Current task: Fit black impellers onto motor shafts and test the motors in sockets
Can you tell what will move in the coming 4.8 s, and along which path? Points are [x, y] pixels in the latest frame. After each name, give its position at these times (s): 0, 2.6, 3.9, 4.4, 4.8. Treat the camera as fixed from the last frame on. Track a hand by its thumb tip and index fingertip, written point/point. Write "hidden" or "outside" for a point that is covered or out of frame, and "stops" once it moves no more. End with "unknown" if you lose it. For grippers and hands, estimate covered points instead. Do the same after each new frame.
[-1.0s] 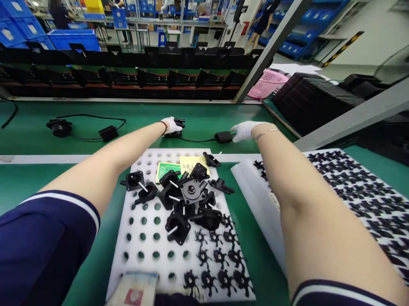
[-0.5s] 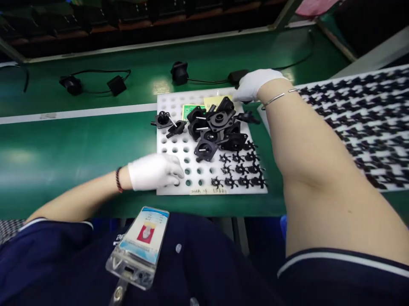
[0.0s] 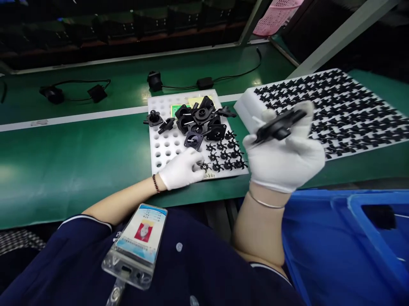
black pump motor with cable and adapter: hidden [8, 143] [8, 143] [29, 134] [101, 145]
black pump cover with white shaft: [280, 126] [182, 160] hidden [171, 141] [142, 121]
black impeller rotor: [205, 167] [169, 156] hidden [156, 140] [116, 134]
left hand: [202, 170]/[199, 167] [157, 155]/[156, 140] [5, 143]/outside [9, 124]/[40, 127] [97, 129]/[118, 135]
right hand: [285, 133]/[310, 106] [180, 151]/[174, 145] unknown

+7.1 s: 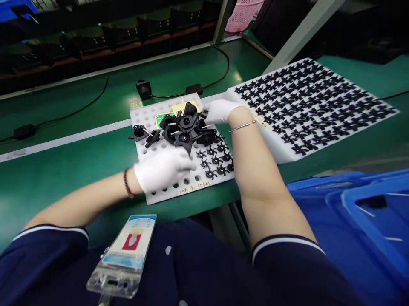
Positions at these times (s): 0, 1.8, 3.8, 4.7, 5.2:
black pump motor with cable and adapter: hidden hidden [18, 169] [97, 164] hidden
black pump cover with white shaft: [203, 114] [170, 177] [152, 169] [49, 182] outside
black impeller rotor: hidden [159, 177] [169, 158] hidden hidden
left hand: [189, 163]/[190, 166] [153, 181]/[153, 173] outside [74, 146]/[109, 158] unknown
right hand: [206, 121]/[205, 118] [179, 179]/[179, 154] [168, 156]/[165, 157] [95, 164]/[95, 134] [59, 170]/[79, 165]

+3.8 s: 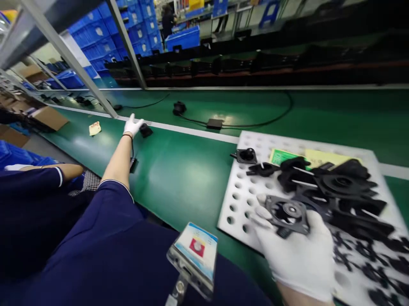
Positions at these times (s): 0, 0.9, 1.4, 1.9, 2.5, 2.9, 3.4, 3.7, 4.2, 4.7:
black pump motor with cable and adapter: [146, 130] [218, 165] hidden outside [311, 117] [295, 123] [313, 126] stops
black pump cover with white shaft: [288, 214] [249, 169] [377, 40] hidden hidden hidden hidden hidden hidden hidden
black pump cover with white shaft: [313, 211] [313, 211] [313, 211] [313, 211] [313, 211] [313, 211] [313, 211] [319, 212] hidden outside
black impeller rotor: hidden hidden hidden hidden hidden hidden hidden hidden [343, 237] [272, 205]
left hand: [145, 117]/[139, 118] [210, 142]/[223, 164] unknown
right hand: [294, 206]/[282, 202] [240, 171]/[243, 143] [189, 152]/[197, 155] unknown

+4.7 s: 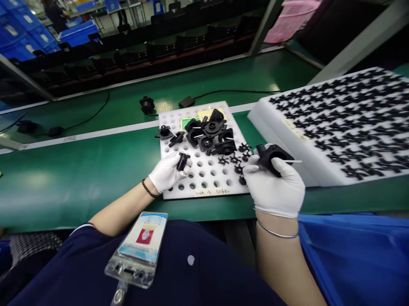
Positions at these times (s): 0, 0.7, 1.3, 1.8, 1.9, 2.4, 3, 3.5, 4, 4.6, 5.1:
black pump cover with white shaft: [273, 159] [207, 162] [197, 161] [194, 165] [195, 165] [191, 167] [192, 168] [192, 169] [189, 171] [200, 160] [193, 162]
black impeller rotor: [183, 162] [173, 165] [178, 168] [179, 170] [179, 169] [176, 168] [177, 169] [183, 172] [185, 171] [202, 157] [196, 159]
left hand: [186, 153]/[183, 157] [170, 165]/[172, 161] [177, 173]/[166, 174] [179, 173]/[169, 170] [180, 173]/[169, 170] [176, 171]/[166, 167] [177, 174]/[169, 168] [190, 178]/[180, 155] [169, 161]/[177, 151] [148, 169]/[159, 172] [102, 150]/[97, 144]
right hand: [267, 160]/[272, 150] [222, 159]/[211, 145] [190, 178]/[197, 156] [182, 183]/[196, 159] [185, 181]/[196, 159] [177, 182]/[188, 161] [176, 182]/[190, 159] [192, 177]/[193, 156] [204, 157]/[189, 156] [209, 150]/[194, 148] [200, 147]/[189, 150]

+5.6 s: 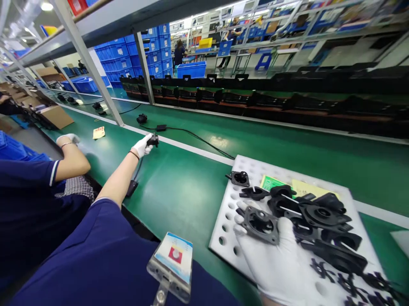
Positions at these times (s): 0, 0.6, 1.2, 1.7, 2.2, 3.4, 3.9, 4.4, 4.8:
black pump motor with cable and adapter: [184, 167] [227, 171] outside [258, 117] [240, 138] [233, 142] stops
black pump cover with white shaft: [261, 224] [235, 167] hidden hidden hidden hidden hidden hidden hidden
black pump cover with white shaft: [329, 202] [329, 202] [329, 202] [329, 202] [329, 202] outside [311, 266] [280, 259] [279, 262]
black impeller rotor: hidden hidden hidden hidden hidden [294, 239] [248, 217] [245, 221] [248, 222]
right hand: [279, 209]/[257, 203] [228, 160]/[228, 146] [234, 113]/[238, 112] [343, 132]/[350, 129] [334, 177]/[327, 168] outside [341, 266]/[295, 225] [276, 259]/[285, 234] [260, 254]/[280, 241]

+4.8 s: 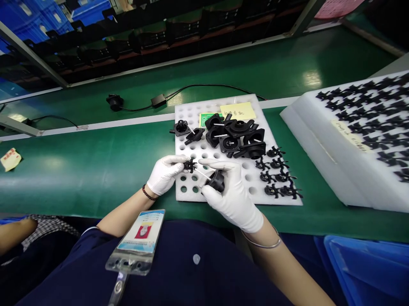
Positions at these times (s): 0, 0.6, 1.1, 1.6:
black pump cover with white shaft: [216, 180] [213, 180] [203, 175] [224, 163]
black impeller rotor: [190, 165] [192, 170] [196, 171] [223, 161]
left hand: [185, 165]/[185, 161] [186, 168]/[186, 146] [191, 172]/[188, 145] [184, 198]/[200, 179]
right hand: [203, 184]/[210, 166] [199, 186]/[204, 151] [208, 167]/[197, 158] [234, 148]/[219, 151]

